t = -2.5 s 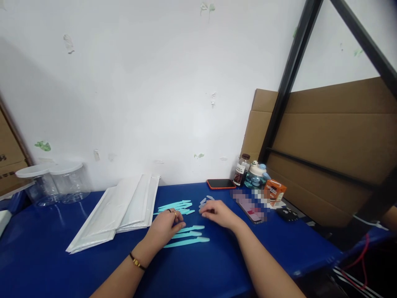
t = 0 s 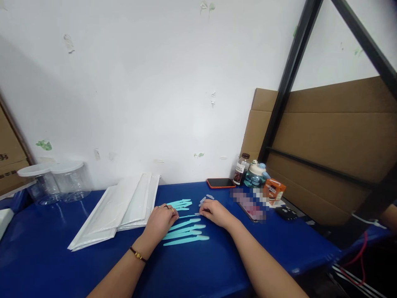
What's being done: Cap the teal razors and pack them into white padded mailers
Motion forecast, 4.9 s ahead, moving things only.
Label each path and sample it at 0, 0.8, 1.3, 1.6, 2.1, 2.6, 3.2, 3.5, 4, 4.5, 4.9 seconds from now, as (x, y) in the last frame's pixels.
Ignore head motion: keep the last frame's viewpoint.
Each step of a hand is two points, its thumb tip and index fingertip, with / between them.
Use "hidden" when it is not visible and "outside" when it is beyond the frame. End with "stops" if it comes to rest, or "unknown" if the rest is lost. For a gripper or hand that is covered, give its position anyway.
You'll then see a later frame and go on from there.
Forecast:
teal razor: hidden (177, 215) (185, 219) (183, 221) (183, 221) (183, 221) hidden hidden hidden hidden hidden
teal razor: hidden hidden hidden hidden (175, 207) (184, 214) (184, 216) (184, 216) hidden hidden hidden
teal razor: hidden hidden hidden hidden hidden hidden (177, 204) (178, 205) (180, 215) stops
clear razor cap: hidden (200, 209) (193, 217) (194, 217) (194, 217) hidden hidden hidden hidden hidden hidden
clear razor cap: hidden hidden hidden hidden (205, 207) (197, 212) (194, 213) (194, 213) hidden hidden hidden
clear razor cap: hidden hidden hidden hidden hidden hidden (202, 201) (204, 206) (205, 207) stops
left hand: (178, 215)/(176, 220) (173, 215)/(172, 217) (181, 220)/(180, 221) (175, 213)/(178, 208) (173, 213)/(176, 207) (176, 211)/(175, 216) (172, 211)/(176, 208) (173, 211)/(176, 205) (173, 215)/(172, 216) stops
right hand: (201, 213)/(200, 216) (204, 209)/(202, 212) (196, 217)/(194, 220) (213, 198)/(210, 198) (209, 206)/(207, 209) (202, 212)/(199, 214) (210, 203)/(201, 200) (207, 206)/(203, 206) (209, 211)/(207, 209) (209, 211)/(208, 211) (207, 211)/(211, 208)

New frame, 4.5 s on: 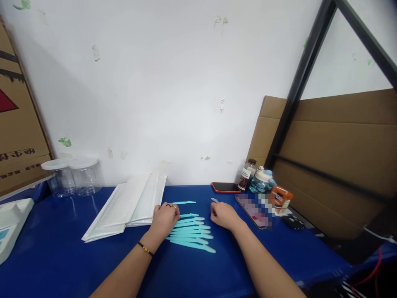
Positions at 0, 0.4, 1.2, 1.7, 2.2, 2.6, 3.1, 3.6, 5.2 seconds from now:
teal razor: (183, 203) (183, 203) (183, 203) (185, 203) (186, 210) (187, 210) (187, 210) (191, 213) hidden
bunch of teal razors: hidden hidden hidden hidden hidden hidden hidden (196, 235) (227, 205)
clear razor cap: (211, 211) (212, 212) (198, 217) (200, 216) (200, 216) hidden hidden hidden hidden
clear razor cap: (215, 199) (215, 199) (215, 199) (211, 204) (207, 208) (200, 208) (199, 211) (200, 212) hidden
left hand: (178, 215)/(178, 217) (178, 215)/(178, 217) (181, 216)/(181, 218) (180, 204)/(182, 203) (180, 211)/(181, 211) (180, 210)/(181, 211) (179, 210)/(180, 212) (191, 242)/(192, 210) (136, 206)/(126, 200)
right hand: (214, 214)/(213, 214) (212, 213)/(216, 210) (203, 215)/(197, 218) (216, 203)/(210, 201) (218, 208)/(211, 209) (201, 210)/(200, 208) (204, 211)/(203, 213) (209, 203)/(206, 202) (218, 195)/(217, 194)

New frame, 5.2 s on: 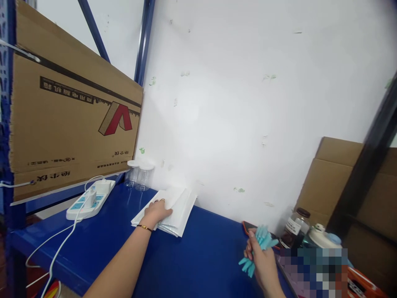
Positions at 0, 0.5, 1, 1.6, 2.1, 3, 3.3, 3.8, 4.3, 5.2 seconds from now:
white padded mailer: (163, 204) (204, 219) (206, 244) (201, 237) (195, 238) (185, 229) (185, 227) (197, 226) (221, 210) (208, 212)
white padded mailer: (180, 211) (180, 211) (180, 211) (180, 211) (180, 211) (180, 211) (180, 211) (180, 211) (180, 211) (182, 197)
bunch of teal razors: (257, 250) (257, 244) (248, 226) (255, 199) (237, 204) (223, 208) hidden hidden hidden hidden
left hand: (171, 210)/(165, 202) (195, 219)/(201, 211) (211, 220)/(227, 248) (208, 240)/(226, 235) (202, 244)/(231, 243) (197, 241)/(225, 231) (196, 234)/(226, 232) (208, 233)/(218, 237) (199, 202)/(202, 210) (179, 200)/(184, 189)
right hand: (249, 232)/(247, 232) (242, 234)/(241, 227) (237, 229)/(237, 229) (256, 183)/(249, 187) (239, 190)/(231, 199) (220, 193)/(212, 191) (218, 199)/(216, 204) (239, 208)/(234, 200) (244, 213)/(243, 217) (228, 211)/(230, 204)

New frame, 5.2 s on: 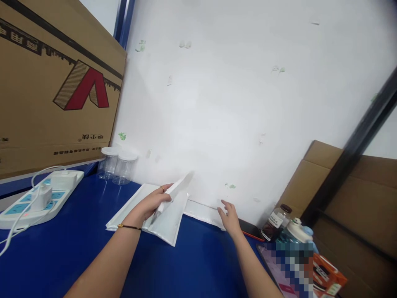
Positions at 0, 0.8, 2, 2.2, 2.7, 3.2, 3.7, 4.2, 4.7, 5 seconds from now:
white padded mailer: (204, 214) (225, 216) stops
white padded mailer: (172, 195) (208, 210) (176, 207) (183, 209) (169, 194) (171, 213) (175, 213) stops
bunch of teal razors: hidden hidden (209, 243) (207, 245) (204, 243) (208, 245) (207, 247) (188, 265) (196, 268) (196, 268)
left hand: (171, 200)/(174, 186) (215, 201)/(214, 188) (172, 192)/(172, 186) (174, 193)/(175, 184) (150, 184)/(158, 178) (147, 223)/(158, 228) (167, 235)/(178, 221) (197, 242)/(203, 235) (198, 238)/(200, 241) (200, 237)/(200, 238)
right hand: (219, 208)/(221, 201) (216, 223)/(210, 221) (226, 231)/(224, 242) (220, 233)/(220, 240) (221, 233)/(221, 239) (225, 233)/(223, 243) (224, 252)/(221, 234) (205, 279)/(197, 254) (216, 239)/(213, 240) (226, 245)/(224, 248)

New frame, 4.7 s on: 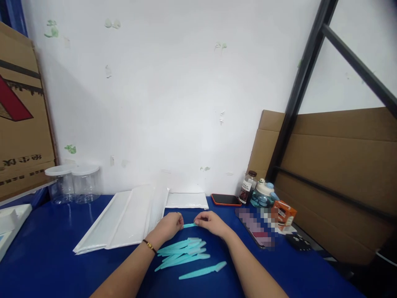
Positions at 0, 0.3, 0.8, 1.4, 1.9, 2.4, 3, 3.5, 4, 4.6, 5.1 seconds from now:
teal razor: hidden hidden (188, 238) (188, 226) (191, 226) (191, 226) hidden hidden hidden hidden hidden
teal razor: hidden hidden hidden (181, 247) (191, 234) (191, 229) hidden hidden hidden hidden hidden
teal razor: hidden hidden hidden hidden (185, 250) (185, 250) (192, 231) (189, 227) hidden hidden hidden
teal razor: hidden hidden hidden hidden hidden hidden (188, 241) (188, 241) (188, 241) (189, 229) hidden
left hand: (180, 227)/(183, 228) (182, 225)/(184, 225) (182, 240)/(183, 240) (186, 227)/(185, 224) (183, 236)/(185, 237) (188, 244)/(186, 239) (191, 234)/(187, 239) (190, 221)/(186, 229) (187, 223)/(185, 225) (183, 228)/(183, 233) (188, 247)/(186, 244)
right hand: (197, 220)/(195, 222) (207, 222)/(206, 225) (196, 235)/(195, 234) (210, 222)/(210, 223) (203, 235)/(204, 234) (201, 245)/(200, 237) (200, 231)/(202, 231) (209, 224)/(211, 224) (211, 223)/(214, 223) (209, 228)/(211, 228) (202, 251)/(204, 245)

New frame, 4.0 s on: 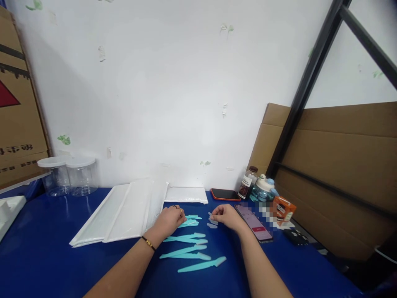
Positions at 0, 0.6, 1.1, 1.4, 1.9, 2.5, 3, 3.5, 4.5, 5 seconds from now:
teal razor: (187, 237) (188, 224) hidden hidden hidden hidden hidden hidden hidden hidden
teal razor: (187, 241) (187, 241) (189, 239) (184, 224) hidden hidden hidden hidden hidden hidden
teal razor: (184, 250) (184, 250) (184, 250) (184, 250) (190, 239) hidden hidden hidden hidden hidden
teal razor: (186, 256) (186, 256) (186, 256) (186, 256) (186, 256) (188, 259) (192, 244) (186, 226) hidden hidden
teal razor: (202, 266) (202, 266) (202, 266) (202, 266) (202, 266) (202, 266) (202, 266) (202, 266) (200, 248) (195, 240)
left hand: (186, 217)/(184, 220) (182, 223)/(182, 227) (187, 241)/(185, 238) (179, 227)/(178, 226) (187, 240)/(186, 240) (188, 256)/(187, 247) (186, 245)/(186, 246) (183, 230)/(181, 226) (186, 249)/(191, 252) (180, 239)/(182, 244)
right hand: (210, 218)/(214, 218) (209, 223)/(210, 223) (202, 245)/(204, 239) (212, 227)/(213, 224) (201, 246)/(203, 241) (206, 238)/(207, 236) (202, 247)/(204, 243) (215, 226)/(216, 226) (214, 253)/(209, 249) (208, 246)/(207, 240)

